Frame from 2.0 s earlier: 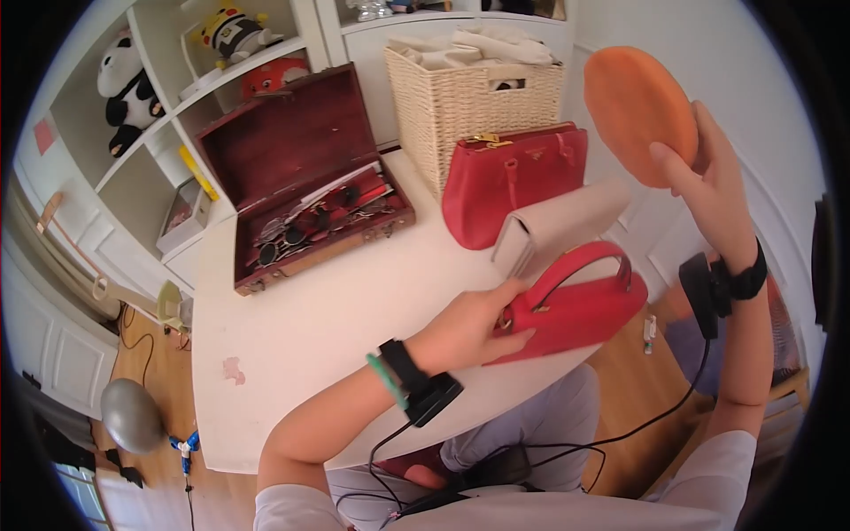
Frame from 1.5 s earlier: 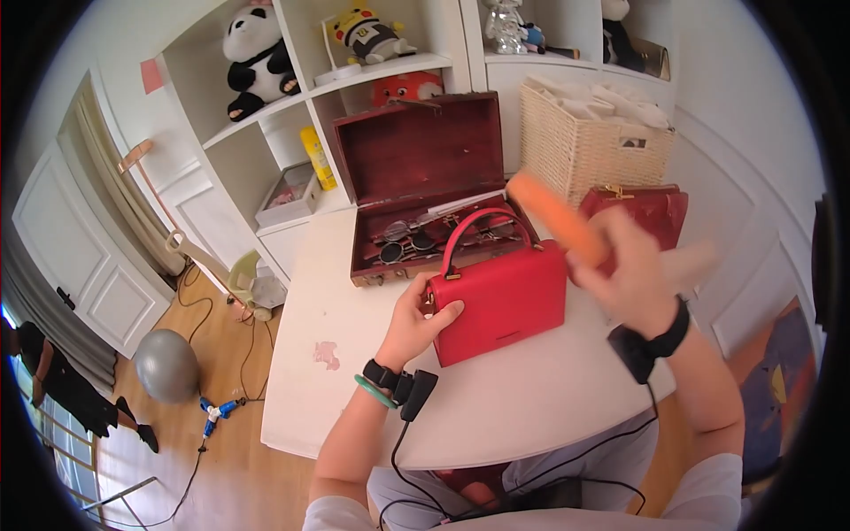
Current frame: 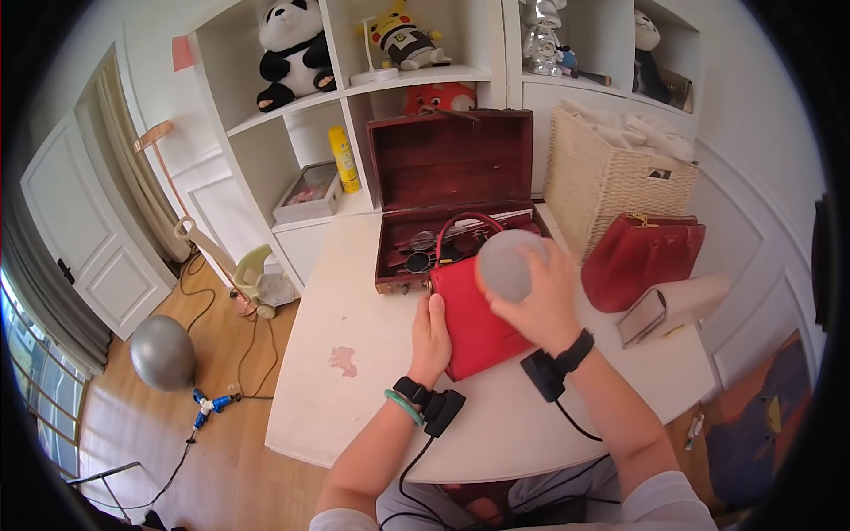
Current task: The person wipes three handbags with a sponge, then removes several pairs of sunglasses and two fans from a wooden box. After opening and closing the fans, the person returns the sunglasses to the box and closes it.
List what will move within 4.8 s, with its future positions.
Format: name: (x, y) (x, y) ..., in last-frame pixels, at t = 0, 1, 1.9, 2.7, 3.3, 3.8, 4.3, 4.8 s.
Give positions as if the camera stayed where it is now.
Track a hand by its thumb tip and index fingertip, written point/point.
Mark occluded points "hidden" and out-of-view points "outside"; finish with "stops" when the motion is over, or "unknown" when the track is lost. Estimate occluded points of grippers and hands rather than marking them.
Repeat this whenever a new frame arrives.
round orange and grey sponge: (513, 267) (533, 265) (485, 321) (546, 310) (572, 312) (505, 360) (557, 327) (573, 295)
bright red top-handle handbag: (481, 316) (485, 313) (516, 282) (487, 305) (490, 302) (494, 296) (494, 301) (504, 306)
left hand: (435, 296)/(445, 299) (434, 299)/(443, 299) (432, 296)/(444, 296) (435, 296)/(442, 290) (444, 299)/(441, 288) (431, 296)/(439, 289) (442, 298)/(438, 280) (456, 305)/(449, 286)
right hand: (495, 299)/(520, 248) (512, 289)/(552, 246) (473, 353)/(498, 290) (521, 343)/(554, 292) (550, 334)/(587, 296) (493, 397)/(512, 337) (544, 354)/(570, 300) (552, 323)/(584, 271)

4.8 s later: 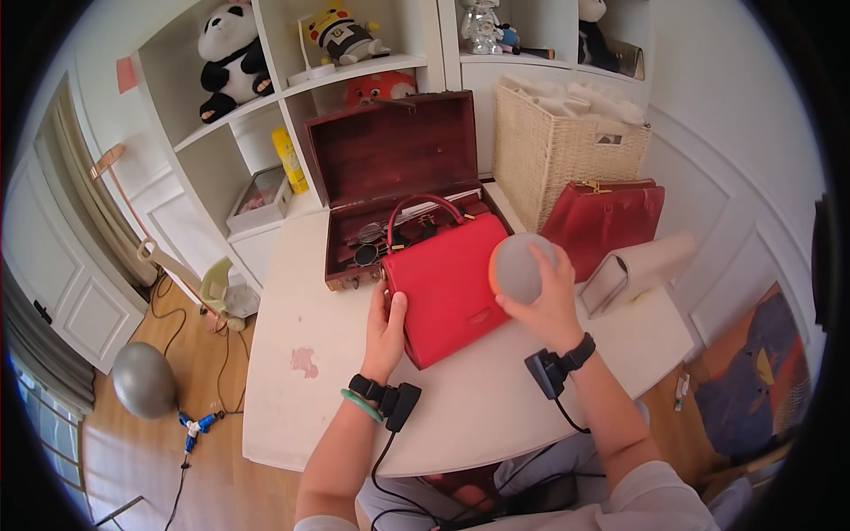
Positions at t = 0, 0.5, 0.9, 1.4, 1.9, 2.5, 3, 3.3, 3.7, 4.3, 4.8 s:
round orange and grey sponge: (523, 269) (485, 263) (441, 291) (478, 298) (473, 342) (482, 304) (483, 271) (476, 267) (555, 257) (545, 314) (452, 350)
bright red top-handle handbag: (452, 288) (447, 300) (493, 279) (441, 289) (462, 283) (447, 280) (457, 315) (458, 315) (475, 301) (452, 307) (448, 291)
left hand: (400, 293)/(393, 274) (410, 297)/(404, 274) (398, 296)/(410, 280) (406, 299)/(410, 281) (401, 298)/(406, 282) (424, 306)/(408, 280) (447, 326)/(428, 283) (445, 331)/(431, 287) (437, 327)/(423, 283) (417, 306)/(387, 267) (369, 286)/(397, 268)
right hand: (505, 300)/(532, 244) (476, 299)/(496, 232) (439, 333)/(438, 263) (472, 338)/(477, 274) (482, 384)/(459, 336) (476, 345)/(483, 280) (479, 309)/(494, 246) (470, 304)/(494, 250) (542, 294)/(567, 232) (551, 354)/(538, 299) (456, 396)/(448, 330)

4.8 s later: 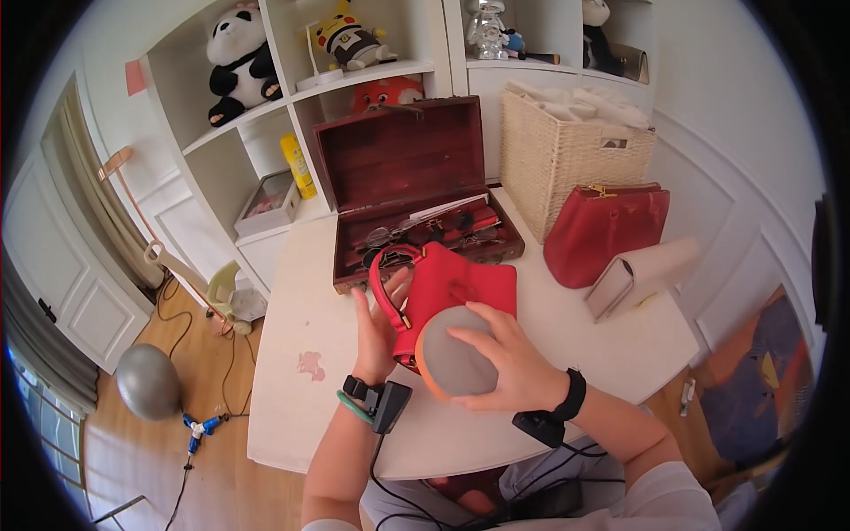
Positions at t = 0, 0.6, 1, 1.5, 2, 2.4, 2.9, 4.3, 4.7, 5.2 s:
round orange and grey sponge: (460, 353) (471, 254) (451, 295) (475, 361) (491, 270) (496, 304) (514, 291) (450, 364) (454, 322) (511, 282)
bright red top-handle handbag: (456, 295) (463, 324) (451, 346) (447, 312) (453, 326) (451, 327) (449, 327) (445, 304) (434, 343) (447, 330)
left hand: (377, 289)/(405, 271) (427, 321)/(410, 274) (399, 302)/(412, 284) (394, 290)/(420, 305) (388, 290)/(411, 310) unknown
right hand: (463, 398)/(456, 333) (460, 265)/(477, 235) (450, 337)/(454, 273) (490, 402)/(471, 347) (484, 297)/(497, 260) (494, 340)/(503, 291) (507, 323)/(522, 274) (459, 401)/(448, 348) (457, 359)/(458, 302) (501, 318)/(518, 267)

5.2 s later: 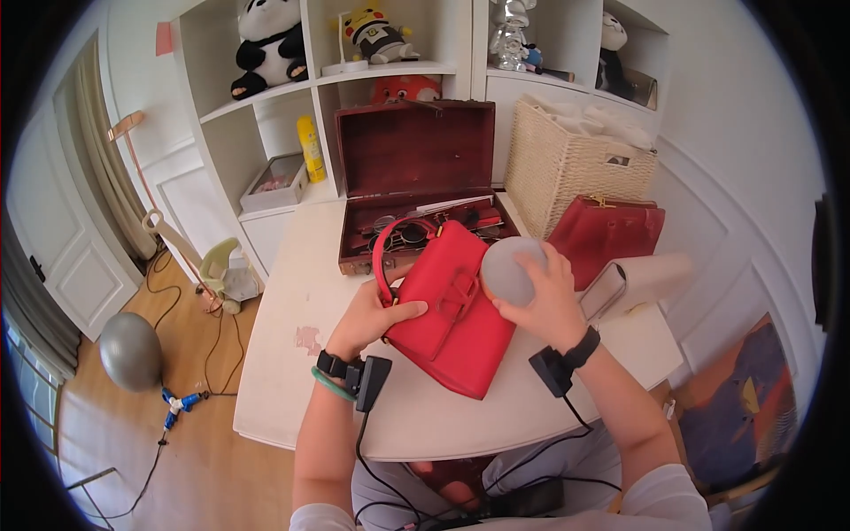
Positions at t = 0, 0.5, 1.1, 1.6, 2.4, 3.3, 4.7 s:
round orange and grey sponge: (514, 272) (482, 368) (523, 269) (474, 276) (510, 290) (506, 304) (501, 304)
bright red top-handle handbag: (452, 311) (451, 303) (452, 311) (435, 326) (437, 295) (446, 271) (435, 265)
left hand: (425, 309)/(419, 273) (420, 320)/(404, 258) (415, 306)/(392, 236) (428, 321)/(417, 262) (412, 295)/(399, 264) (385, 269)/(403, 268) (381, 269)/(380, 262)
right hand: (503, 305)/(522, 259) (485, 410)/(485, 357) (509, 303)/(532, 249) (470, 316)/(485, 259) (498, 324)/(515, 274) (512, 307)/(519, 296) (486, 341)/(511, 279)

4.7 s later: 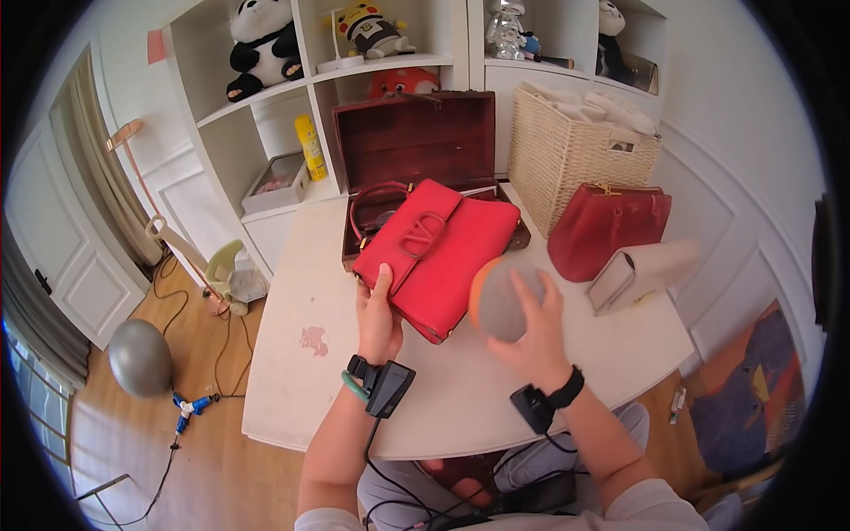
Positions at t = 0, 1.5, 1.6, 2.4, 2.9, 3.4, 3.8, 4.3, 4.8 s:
round orange and grey sponge: (507, 297) (470, 337) (473, 338) (561, 363) (609, 380) (619, 363) (610, 370) (647, 363) (641, 353)
bright red top-handle handbag: (438, 259) (452, 264) (449, 263) (489, 308) (622, 352) (640, 343) (647, 345) (671, 329) (667, 330)
left hand: (384, 266)/(382, 259) (381, 262)/(414, 259) (376, 264)/(396, 256) (453, 301)/(447, 273) (590, 364)/(585, 328) (615, 362)/(607, 316) (625, 363)/(611, 322) (654, 360)/(635, 319) (613, 315)/(589, 259)
right hand: (493, 336)/(517, 271) (498, 296)/(459, 305) (503, 305)/(464, 312) (605, 369)/(551, 345) (655, 407)/(586, 356) (649, 391)/(606, 342) (629, 405)/(605, 340) (665, 394)/(641, 337) (656, 382)/(637, 329)

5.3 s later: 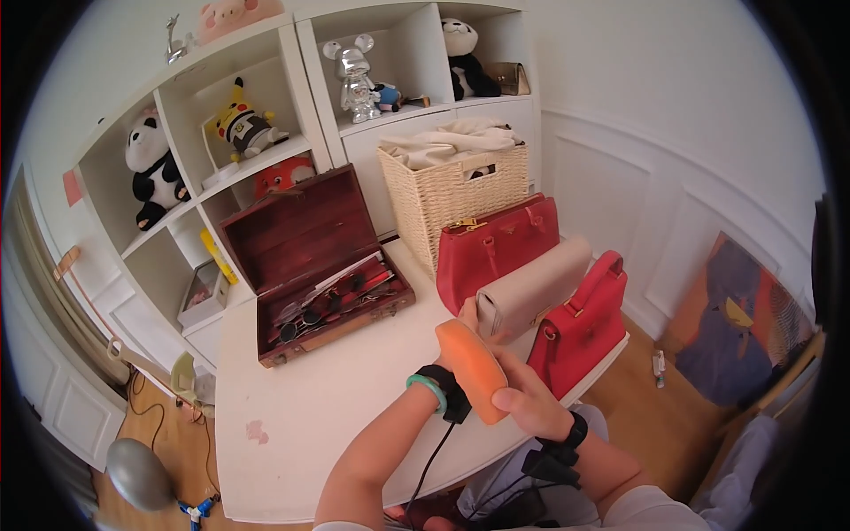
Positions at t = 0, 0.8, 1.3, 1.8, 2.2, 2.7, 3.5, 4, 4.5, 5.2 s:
round orange and grey sponge: (471, 370) (311, 329) (376, 280) (324, 328) (384, 276) (349, 299) (338, 322) (367, 292) (402, 299) (412, 310)
beige clutch with gold clasp: (534, 288) (355, 363) (350, 344) (343, 367) (355, 344) (341, 351) (330, 354) (339, 342) (344, 338) (346, 336)
left hand: (507, 332)/(482, 299) (335, 390)/(309, 358) (333, 384)/(305, 357) (334, 388)/(307, 356) (344, 392)/(317, 359) (339, 391)/(312, 356) (340, 395)/(305, 354) (340, 395)/(303, 353) (338, 394)/(303, 353) (325, 385)/(300, 354)
right hand: (492, 395)/(472, 348) (316, 366)/(319, 311) (369, 308)/(385, 265) (330, 361)/(326, 309) (377, 304)/(401, 253) (345, 336)/(351, 275) (344, 354)/(337, 295) (361, 322)/(377, 267) (392, 327)/(413, 276) (403, 339)/(426, 283)

